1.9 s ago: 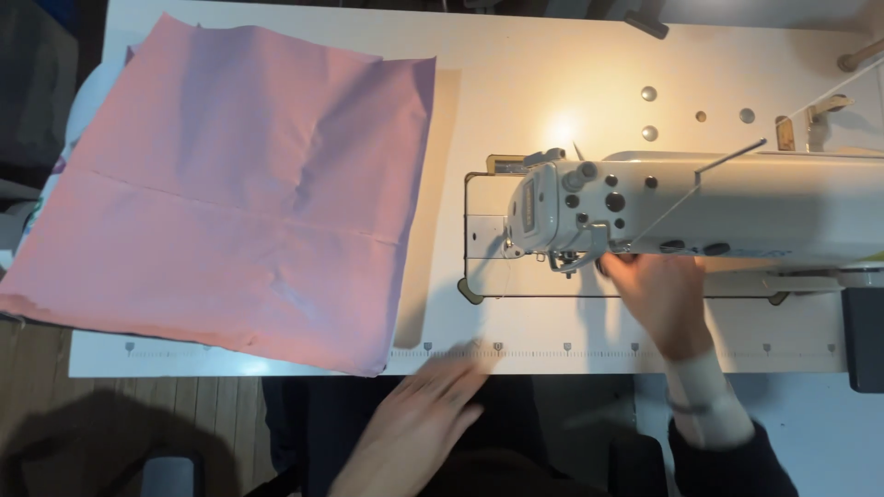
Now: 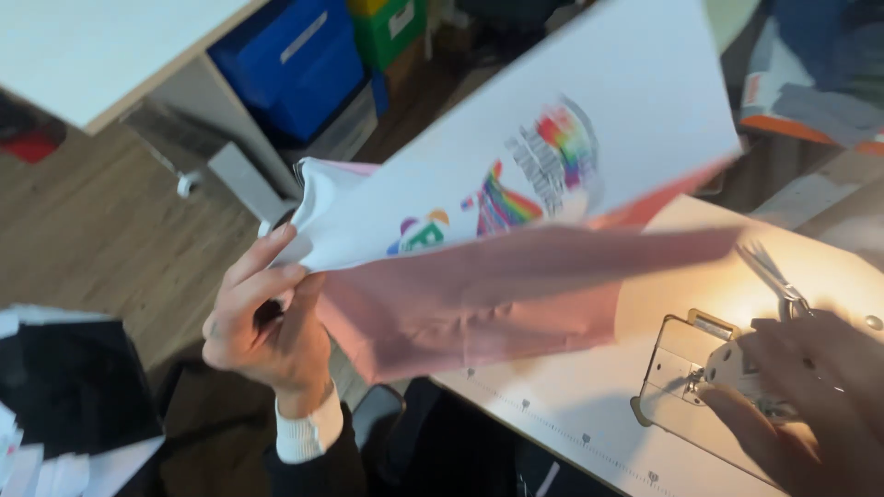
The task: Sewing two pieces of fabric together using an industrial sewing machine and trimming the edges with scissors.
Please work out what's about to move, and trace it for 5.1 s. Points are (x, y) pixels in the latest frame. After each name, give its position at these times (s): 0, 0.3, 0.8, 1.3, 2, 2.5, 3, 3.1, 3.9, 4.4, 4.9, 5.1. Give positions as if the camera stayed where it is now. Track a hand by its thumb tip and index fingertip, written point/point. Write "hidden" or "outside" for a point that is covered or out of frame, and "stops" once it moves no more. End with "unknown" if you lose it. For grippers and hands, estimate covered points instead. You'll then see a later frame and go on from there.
pink fabric piece with white printed layer: (490, 269) (521, 353) (529, 374) (510, 378) (499, 388) (502, 398) (512, 396) (524, 389) (409, 266) (459, 316) (458, 343) (461, 352)
left hand: (327, 260)/(293, 265) (377, 266)/(350, 235) (420, 279)/(413, 249) (389, 309)/(381, 273) (403, 318)/(393, 296) (410, 318)/(401, 300) (421, 327)/(414, 314) (423, 313)/(409, 303) unknown
right hand: (687, 369)/(735, 308) (609, 276)/(618, 257) (511, 288)/(520, 253) (484, 308)/(460, 290) (428, 316)/(440, 314) (435, 312)/(452, 310) (452, 327)/(464, 300) (474, 327)/(464, 292) (735, 247)/(734, 223) (655, 287)/(659, 287) (647, 331)/(651, 307) (668, 331)/(672, 322)

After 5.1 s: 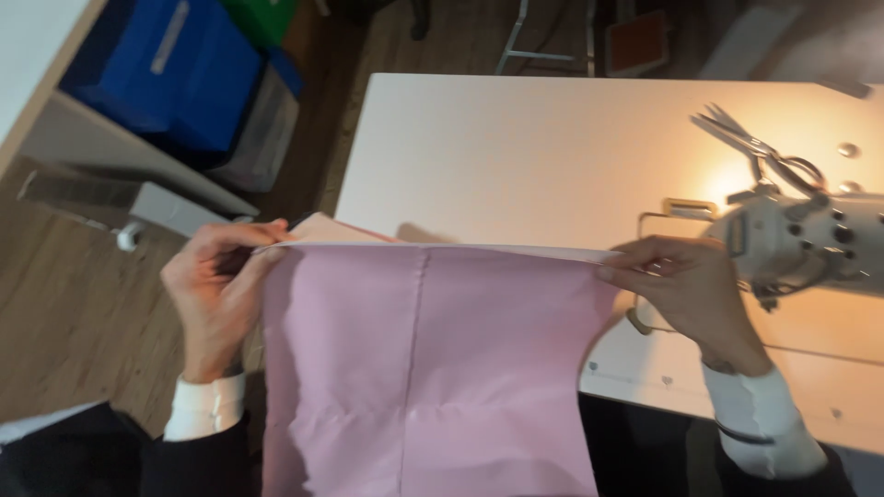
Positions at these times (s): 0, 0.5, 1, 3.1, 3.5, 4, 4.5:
pink fabric piece with white printed layer: (421, 373) (397, 395) (374, 413) (384, 314) (421, 185) (449, 238) (437, 255)
left hand: (277, 245)/(265, 235) (302, 235)/(295, 227) (321, 257)/(321, 230) (451, 131)/(454, 123) (633, 261)/(630, 240) (650, 300)/(638, 277) (637, 294)/(628, 275)
right hand: (609, 272)/(611, 260) (457, 277)/(473, 213) (341, 251)/(344, 238) (453, 169)/(445, 158) (623, 300)/(612, 302) (631, 329)/(641, 311) (615, 345)/(643, 304)

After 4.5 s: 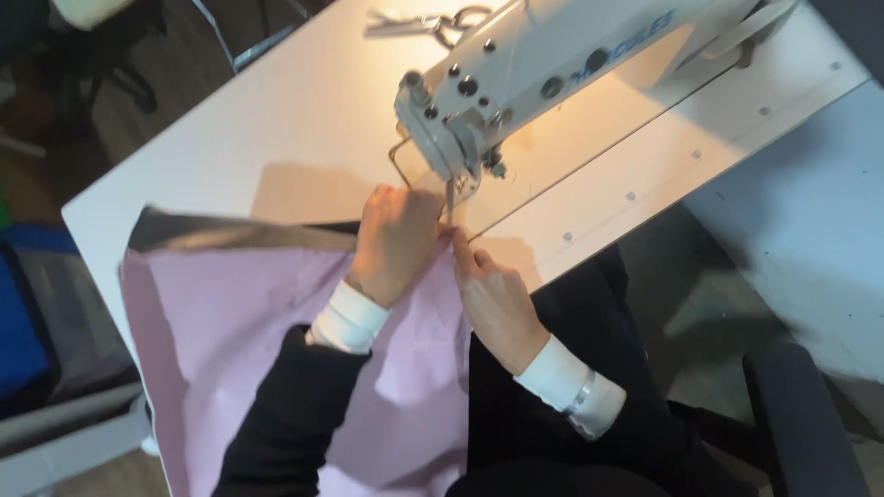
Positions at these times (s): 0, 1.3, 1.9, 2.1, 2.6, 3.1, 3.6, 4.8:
pink fabric piece with white printed layer: (256, 352) (264, 312) (259, 312) (287, 325) (299, 347) (309, 368) (312, 361) (316, 342)
left hand: (449, 228)/(427, 221) (441, 182)/(432, 170) (426, 189)/(429, 170) (439, 212)/(435, 182) (445, 275)/(460, 242) (458, 285)/(471, 260) (456, 281)/(469, 257) (456, 272)/(469, 242)
right hand: (472, 277)/(464, 229) (466, 248)/(464, 239) (464, 242)/(465, 238) (463, 251)/(461, 238) (463, 258)/(478, 245) (644, 174)/(679, 149) (698, 125)/(743, 85) (706, 122)/(745, 84)

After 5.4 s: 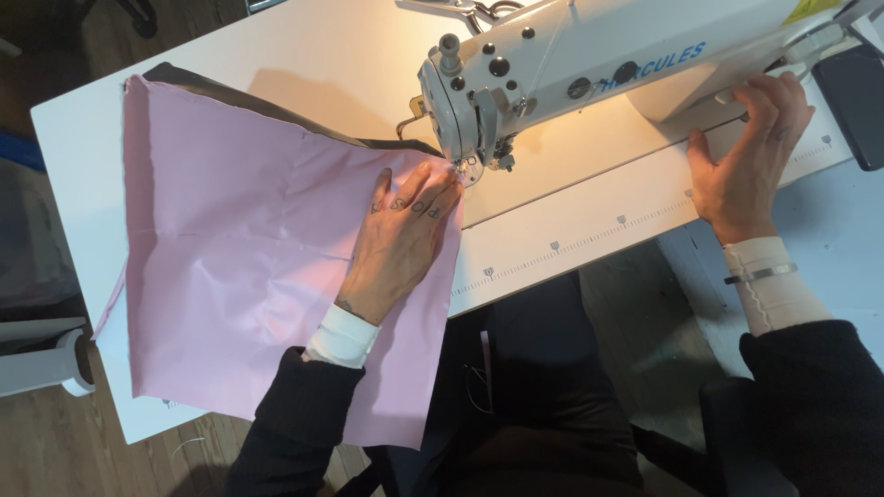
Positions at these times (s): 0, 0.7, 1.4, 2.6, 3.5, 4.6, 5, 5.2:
pink fabric piece with white printed layer: (283, 255) (299, 272) (298, 271) (287, 274) (288, 275) (310, 267) (326, 260) (327, 267)
left hand: (440, 218)/(460, 183) (445, 221)/(452, 170) (446, 220)/(455, 169) (447, 223)/(456, 181) (447, 220)/(449, 177) (455, 239)/(467, 190) (469, 296)/(476, 249) (482, 457)/(470, 349)
right hand: (699, 142)/(735, 103) (702, 137)/(734, 102) (732, 149)/(713, 133) (726, 147)/(720, 118) (722, 148)/(726, 111) (491, 341)/(495, 330) (476, 336)/(477, 351) (473, 343)/(472, 363)

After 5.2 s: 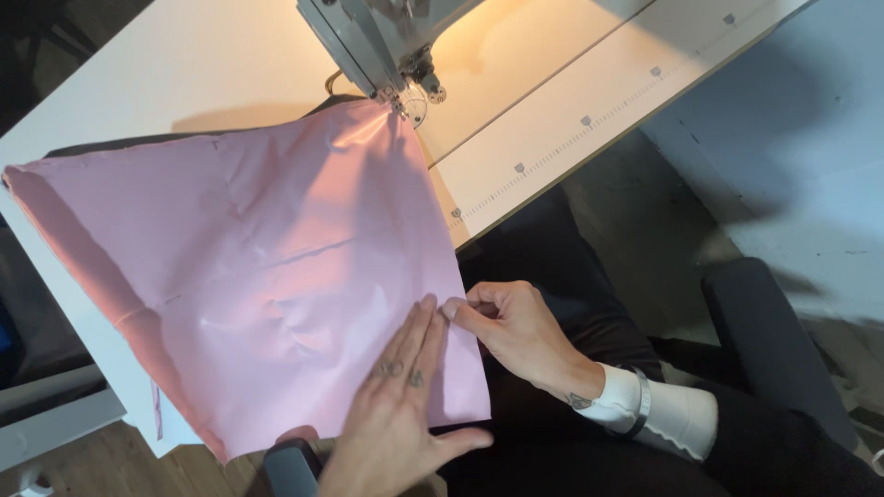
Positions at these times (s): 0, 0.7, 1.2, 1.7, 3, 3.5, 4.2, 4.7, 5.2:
pink fabric piece with white printed layer: (269, 269) (249, 269) (270, 276) (264, 282) (272, 267) (264, 265) (279, 273) (281, 276) (328, 265)
left hand: (479, 417)/(442, 313) (360, 365)/(385, 380) (386, 389)/(411, 420) (383, 383)/(388, 358) (480, 379)/(471, 353) (465, 376)/(460, 359) (466, 342)/(471, 327) (350, 123)/(342, 105) (349, 92)/(343, 86)
right hand: (450, 304)/(456, 323) (463, 289)/(453, 297) (449, 298)/(445, 279) (461, 305)/(448, 305) (474, 318)/(457, 326) (489, 227)/(451, 208) (435, 196)/(411, 200) stops

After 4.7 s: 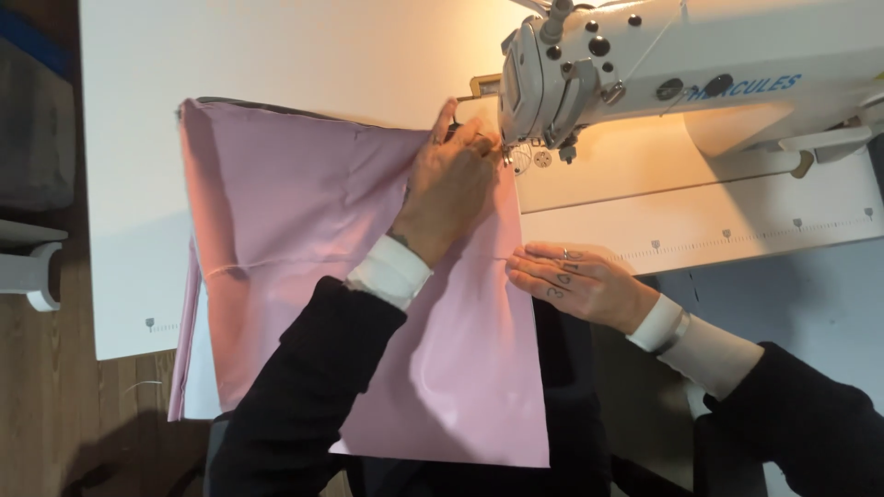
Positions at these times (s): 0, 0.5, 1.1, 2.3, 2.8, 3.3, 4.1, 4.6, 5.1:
pink fabric piece with white printed layer: (352, 269) (392, 277) (399, 273) (335, 224) (347, 218) (348, 231) (343, 230) stops
left hand: (491, 168)/(491, 149) (485, 135)/(483, 128) (490, 108)/(488, 104) (500, 108)/(485, 96) (499, 244)/(500, 211) (547, 304)/(512, 279) (508, 309)/(511, 294) (513, 316)/(513, 314) (502, 198)/(493, 174)
right hand: (531, 270)/(512, 267) (533, 270)/(513, 263) (536, 259)/(516, 254) (529, 245)/(512, 235) (537, 243)/(518, 229) (538, 248)/(520, 239) (534, 228)/(506, 216) (529, 223)/(507, 220) (529, 230)/(510, 220)

